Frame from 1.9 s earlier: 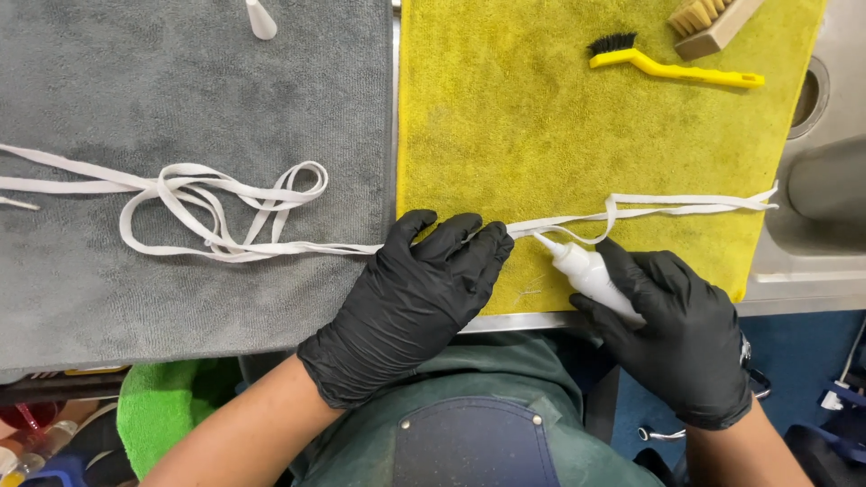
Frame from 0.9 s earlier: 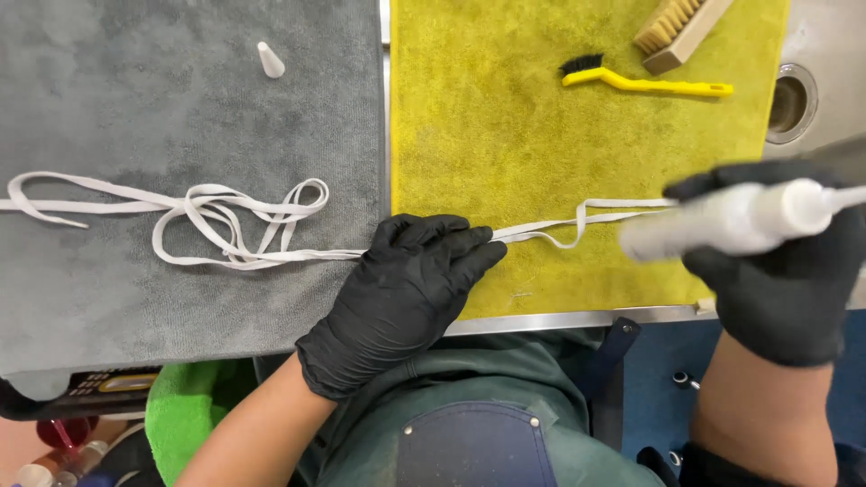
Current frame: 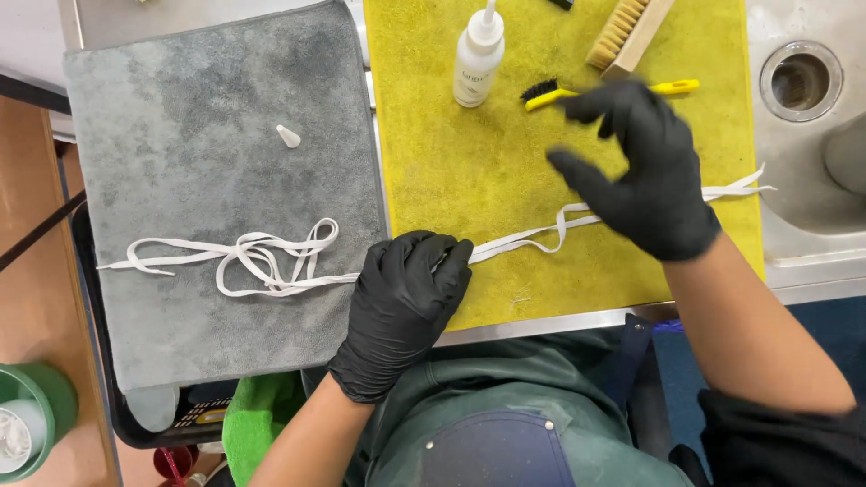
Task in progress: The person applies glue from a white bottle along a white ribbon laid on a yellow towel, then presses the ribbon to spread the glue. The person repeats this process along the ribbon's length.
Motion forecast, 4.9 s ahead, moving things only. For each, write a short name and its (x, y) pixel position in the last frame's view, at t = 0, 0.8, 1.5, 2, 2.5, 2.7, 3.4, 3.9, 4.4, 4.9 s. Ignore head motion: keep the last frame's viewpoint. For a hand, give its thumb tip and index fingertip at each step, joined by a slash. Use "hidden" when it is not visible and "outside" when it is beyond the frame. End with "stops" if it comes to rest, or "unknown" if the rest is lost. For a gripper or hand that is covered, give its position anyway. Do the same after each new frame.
white squeeze bottle: (478, 60) (478, 60) (478, 60) (478, 60) (478, 60) (478, 60) (478, 60) (462, 169) (463, 166) (468, 166)
pair of white shoelaces (ribbon): (345, 279) (356, 278) (371, 262) (365, 258) (368, 248) (372, 245) (375, 243) (356, 251) stops
left hand: (459, 263)/(466, 242) (472, 275)/(466, 247) (352, 265)/(351, 279) (349, 264)/(343, 274) (376, 258)/(374, 242) (386, 246)/(390, 233) (398, 238)/(411, 219) (392, 237)/(394, 231) stops
right hand: (539, 163)/(556, 109) (545, 220)/(547, 219) (592, 159)/(621, 144) (457, 221)/(460, 212) (448, 230)/(443, 225) (449, 230)/(444, 221) (467, 107)/(490, 32) (464, 152)/(435, 145) (474, 145)/(437, 160) (476, 145)/(438, 158)

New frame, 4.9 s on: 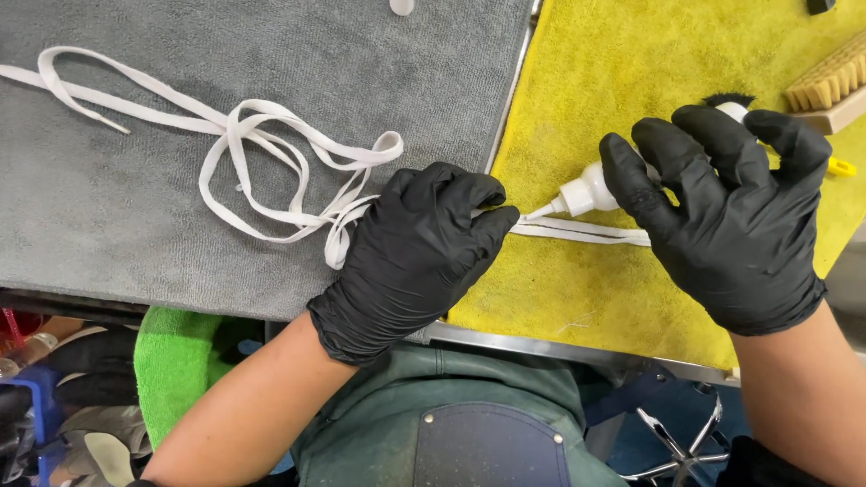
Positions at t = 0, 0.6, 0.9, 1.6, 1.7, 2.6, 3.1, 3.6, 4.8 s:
white squeeze bottle: (636, 170) (636, 171) (638, 172) (768, 80) (777, 22) (684, 20) stops
pair of white shoelaces (ribbon): (436, 219) (435, 219) (435, 220) (437, 217) (436, 216) (456, 215) (455, 220) (459, 222) (499, 236)
left hand: (490, 215)/(510, 207) (490, 216)/(509, 210) (489, 216)/(507, 210) (493, 216)/(499, 215) (501, 218)/(506, 212) (523, 208)/(513, 227) (501, 249)/(530, 247) (527, 217)/(523, 227) (522, 230)/(529, 216)
right hand: (656, 147)/(605, 142) (654, 148)/(608, 142) (651, 152)/(607, 143) (697, 116)/(746, 51) (720, 41)/(786, 26) (599, 237)/(605, 228) (619, 265)/(615, 257) (606, 246)/(599, 244) (739, 259)/(721, 242)

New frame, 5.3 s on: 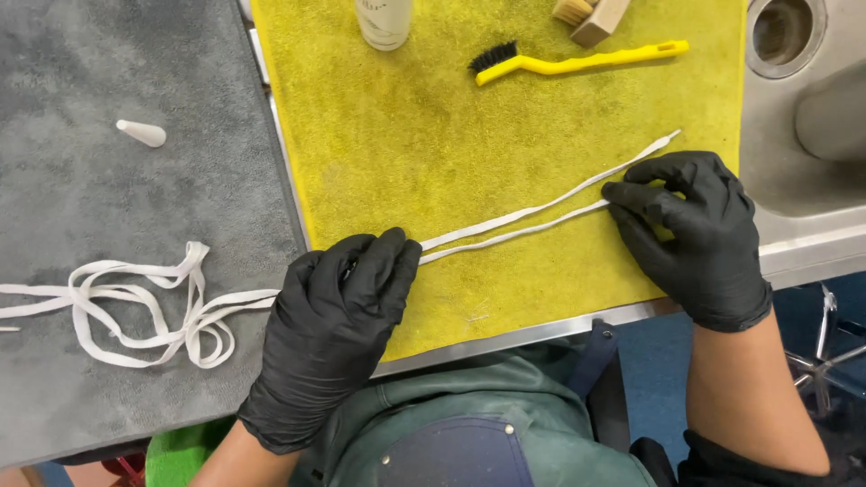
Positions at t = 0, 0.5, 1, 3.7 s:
pair of white shoelaces (ribbon): (365, 268) (370, 267) (301, 293) hidden
left hand: (383, 279)/(417, 242) (389, 268)/(418, 239) (342, 287)/(334, 256) unknown
right hand: (620, 199)/(616, 183) (656, 149)/(644, 151) (553, 215)/(544, 185) outside

